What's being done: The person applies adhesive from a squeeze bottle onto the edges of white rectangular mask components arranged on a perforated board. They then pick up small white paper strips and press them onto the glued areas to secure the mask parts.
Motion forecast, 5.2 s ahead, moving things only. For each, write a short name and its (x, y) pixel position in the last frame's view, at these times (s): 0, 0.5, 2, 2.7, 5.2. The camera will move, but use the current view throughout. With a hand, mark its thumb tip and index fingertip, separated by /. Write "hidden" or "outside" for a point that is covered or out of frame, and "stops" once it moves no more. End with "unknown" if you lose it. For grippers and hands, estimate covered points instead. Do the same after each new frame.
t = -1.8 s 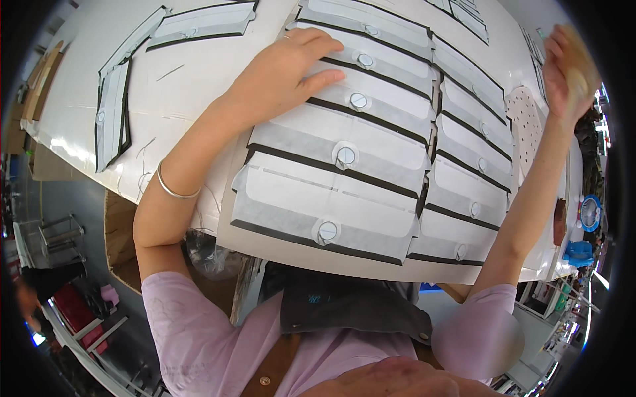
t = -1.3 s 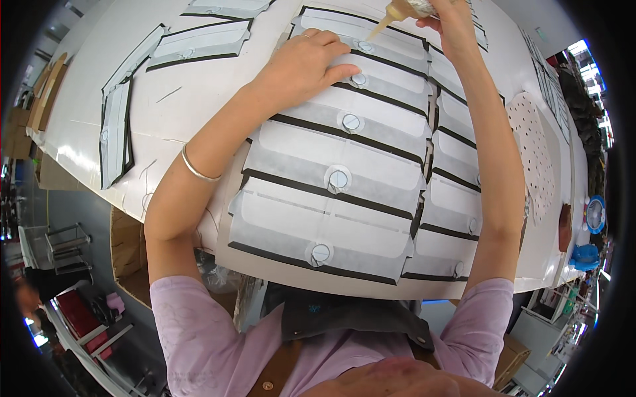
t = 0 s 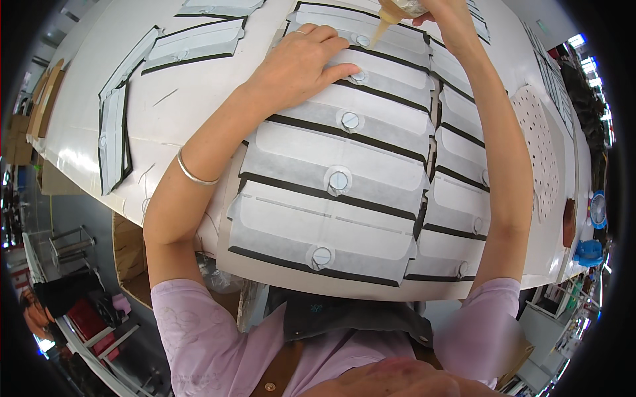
translucent yellowish glue squeeze bottle: (405, 7) (597, 143) (495, 247) (570, 248) (575, 149)
left hand: (351, 70)/(344, 46) (344, 68)/(338, 42) (351, 324)/(390, 276) (349, 323)/(390, 276) (376, 267)/(399, 204)

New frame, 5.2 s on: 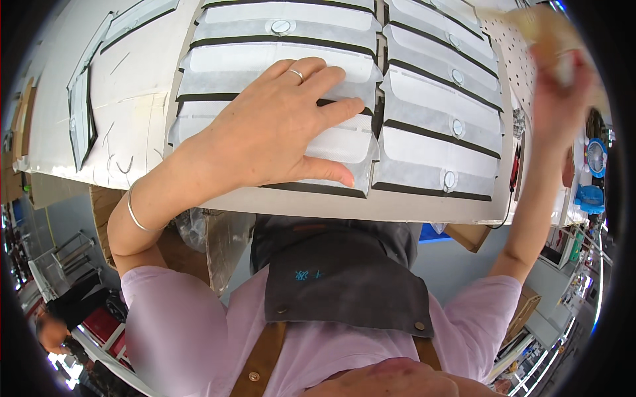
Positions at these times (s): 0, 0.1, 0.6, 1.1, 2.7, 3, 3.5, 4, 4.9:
translucent yellowish glue squeeze bottle: (556, 45) (517, 69) (484, 87) (481, 75) (489, 105) (506, 114) hidden (474, 28) (563, 50)
left hand: (339, 180)/(353, 104) (339, 182)/(353, 106) (339, 184)/(352, 106) (337, 185)/(350, 108) (358, 201)/(386, 126) (358, 199)/(386, 126) (339, 103)/(346, 48) (350, 102)/(358, 48) (350, 104)/(358, 48)

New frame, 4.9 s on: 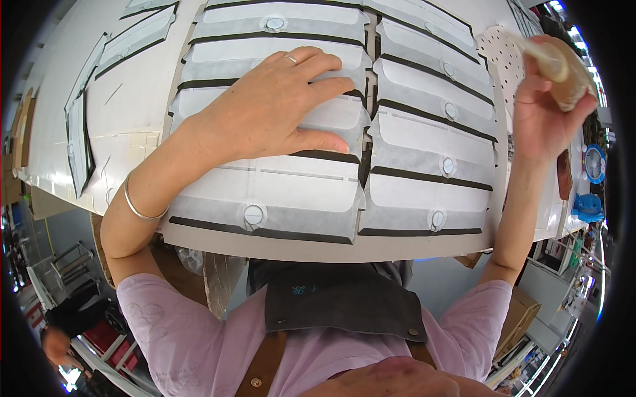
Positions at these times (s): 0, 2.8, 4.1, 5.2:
translucent yellowish glue squeeze bottle: (561, 73) (452, 9) (472, 31) (525, 30)
left hand: (337, 148)/(345, 86) (342, 73)/(344, 37) (371, 108)/(380, 56) (372, 89)/(383, 39)
right hand: (587, 107)/(563, 56) (455, 7)/outside (471, 37)/(463, 18) (546, 47)/(521, 15)

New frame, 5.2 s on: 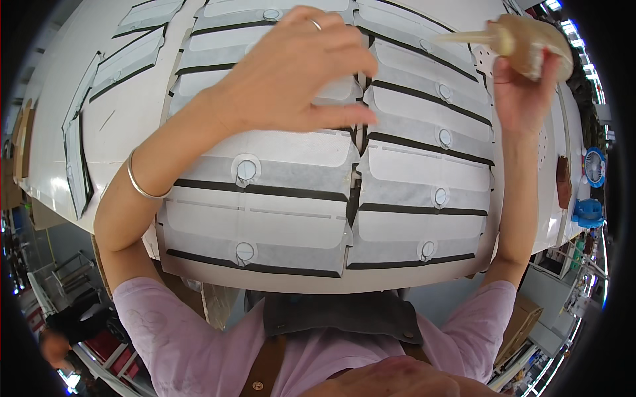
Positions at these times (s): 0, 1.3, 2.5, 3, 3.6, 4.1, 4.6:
translucent yellowish glue squeeze bottle: (531, 48) outside (475, 3) (448, 1) outside (451, 5) hidden
left hand: (364, 123)/(377, 67) (337, 65)/(337, 22) (327, 15)/outside (335, 33)/(331, 5) (357, 57)/(353, 26) (360, 54)/(352, 14) (148, 148)/(134, 99)
right hand: (552, 66)/(526, 30) outside outside outside outside (447, 3)/outside unknown

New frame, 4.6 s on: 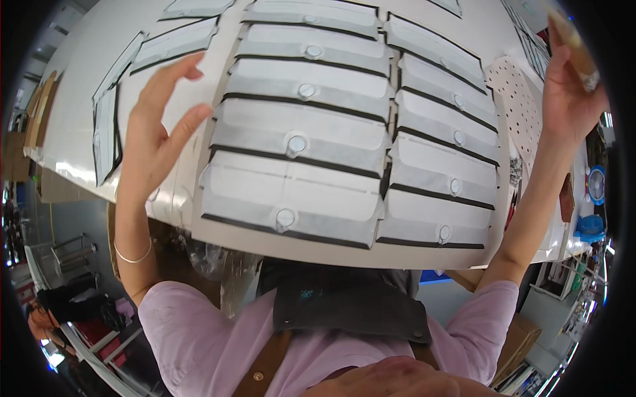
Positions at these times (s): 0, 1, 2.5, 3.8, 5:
translucent yellowish glue squeeze bottle: hidden (258, 164) (286, 70) outside outside
left hand: (212, 109)/(208, 64) (252, 249)/(231, 205) (281, 227)/(255, 167) (287, 186)/(268, 121) (296, 160)/(277, 101)

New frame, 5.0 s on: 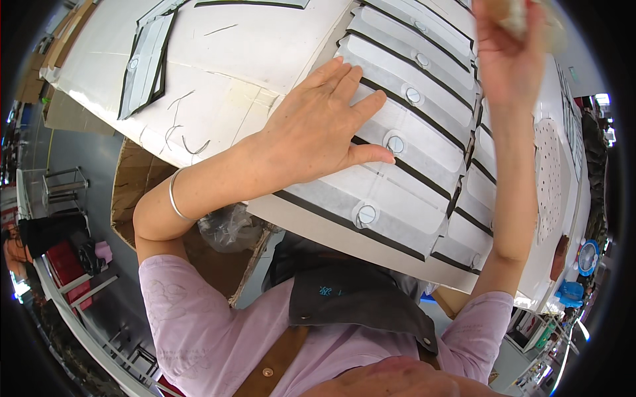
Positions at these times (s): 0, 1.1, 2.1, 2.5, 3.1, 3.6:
translucent yellowish glue squeeze bottle: (525, 20) (430, 3) outside outside outside outside
left hand: (384, 158)/(383, 93) (399, 107)/(383, 58) (399, 107)/(381, 58) (403, 101)/(386, 55) (415, 64)/(381, 28) (421, 72)/(382, 30)
right hand: (538, 14)/outside (410, 8)/outside outside unknown

